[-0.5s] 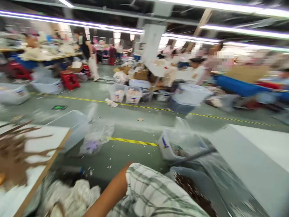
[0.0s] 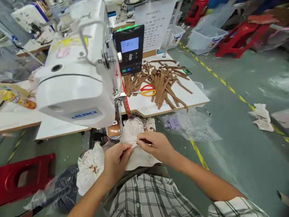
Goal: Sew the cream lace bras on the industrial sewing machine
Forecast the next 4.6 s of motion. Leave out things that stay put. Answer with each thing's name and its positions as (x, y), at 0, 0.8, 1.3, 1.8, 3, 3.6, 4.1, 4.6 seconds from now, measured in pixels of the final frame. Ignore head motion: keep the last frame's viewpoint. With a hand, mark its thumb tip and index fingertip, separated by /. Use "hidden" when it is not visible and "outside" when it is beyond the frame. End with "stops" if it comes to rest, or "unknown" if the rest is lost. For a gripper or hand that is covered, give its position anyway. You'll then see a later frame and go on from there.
cream lace bra: (140, 157) (132, 153) (128, 150) (124, 147) (128, 138) (132, 139) (127, 138) (125, 145)
brown strap: (144, 142) (136, 142) (126, 133) (119, 129) hidden hidden hidden hidden
left hand: (131, 148)/(133, 148) (126, 145)/(127, 144) (116, 140)/(118, 139) (107, 141)/(114, 134) (111, 137)/(114, 129) (111, 137)/(114, 129) (109, 137)/(112, 129) (111, 141)/(113, 141)
right hand: (139, 142)/(139, 146) (132, 145)/(132, 150) (122, 136)/(125, 138) (116, 132)/(119, 134) (119, 123)/(113, 120) unknown

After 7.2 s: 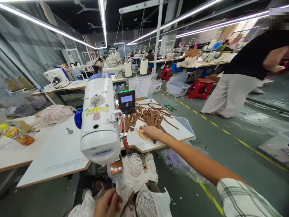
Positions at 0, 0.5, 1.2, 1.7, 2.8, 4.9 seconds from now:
cream lace bra: (144, 202) (132, 215) (126, 213) (125, 210) (132, 203) (126, 176)
red and yellow scissors: (144, 133) (142, 206) (137, 205) (142, 203) (145, 136) (145, 136)
brown strap: (128, 204) (123, 210) (120, 208) (121, 202) (131, 174) hidden
left hand: (117, 188)/(120, 193) (118, 188)/(121, 195) (115, 186)/(118, 194) (111, 185)/(114, 192) (125, 182)/(127, 194) (112, 173)/(114, 169)
right hand: (144, 133)/(143, 129) (146, 212)/(140, 197) (139, 213)/(133, 196) (143, 204)/(138, 193) (131, 177)/(127, 179) (120, 153)/(122, 156)

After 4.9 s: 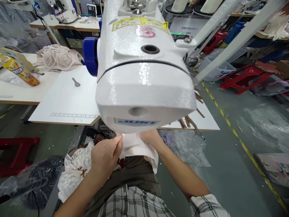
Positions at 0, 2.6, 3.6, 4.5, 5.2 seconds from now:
cream lace bra: (137, 148) (147, 192) (143, 170) (146, 159) (146, 174)
brown strap: hidden hidden (110, 158) (77, 134) (132, 166)
left hand: (120, 141)/(122, 136) (149, 167)/(147, 172) (100, 158)/(96, 163) (48, 123)/(52, 128) (137, 169)/(133, 173)

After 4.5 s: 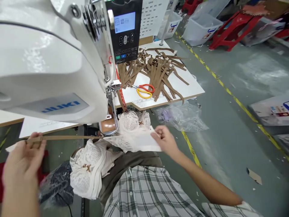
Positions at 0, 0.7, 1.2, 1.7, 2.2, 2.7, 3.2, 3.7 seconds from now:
cream lace bra: (133, 141) (135, 154) (126, 143) (123, 151) (124, 149) (115, 149) (116, 148) (114, 145)
brown strap: (63, 138) (122, 151) (121, 129) hidden hidden hidden hidden hidden
left hand: (27, 137)/(33, 140) (126, 152)/(125, 156) (120, 152)/(131, 143) (127, 152)/(120, 146) (127, 147)/(123, 147) (122, 144)/(121, 138) (124, 151)/(125, 153) (121, 145)/(122, 143)
right hand: (152, 134)/(152, 132) (127, 149)/(126, 151) (116, 141)/(117, 141) (132, 160)/(130, 153) (138, 141)/(139, 143) (126, 144)/(122, 147) (128, 149)/(128, 151) (130, 142)/(128, 142)

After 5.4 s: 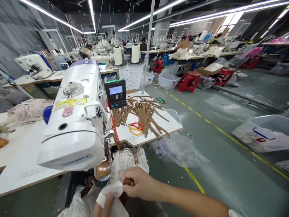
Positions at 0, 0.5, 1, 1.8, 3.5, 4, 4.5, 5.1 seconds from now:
cream lace bra: (113, 199) (93, 196) (96, 182) (93, 188) (100, 188) (113, 189) (96, 186) (99, 182)
right hand: (126, 190)/(128, 189) (111, 172)/(115, 173) (108, 172)/(115, 170) (109, 166)/(107, 167) unknown

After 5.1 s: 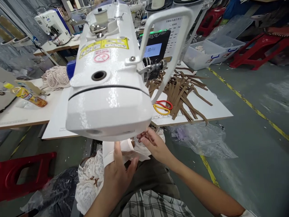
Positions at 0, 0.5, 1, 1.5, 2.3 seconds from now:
cream lace bra: (123, 151) (153, 170) (147, 163) (143, 163) (143, 160)
left hand: (133, 157)/(117, 140) (143, 180)/(146, 171) (143, 158)/(142, 165) (139, 160)/(142, 167) (139, 161)/(140, 170)
right hand: (141, 138)/(138, 134) (151, 157)/(149, 162) (145, 159)/(143, 157) (143, 161)/(143, 154) (142, 161)/(142, 160)

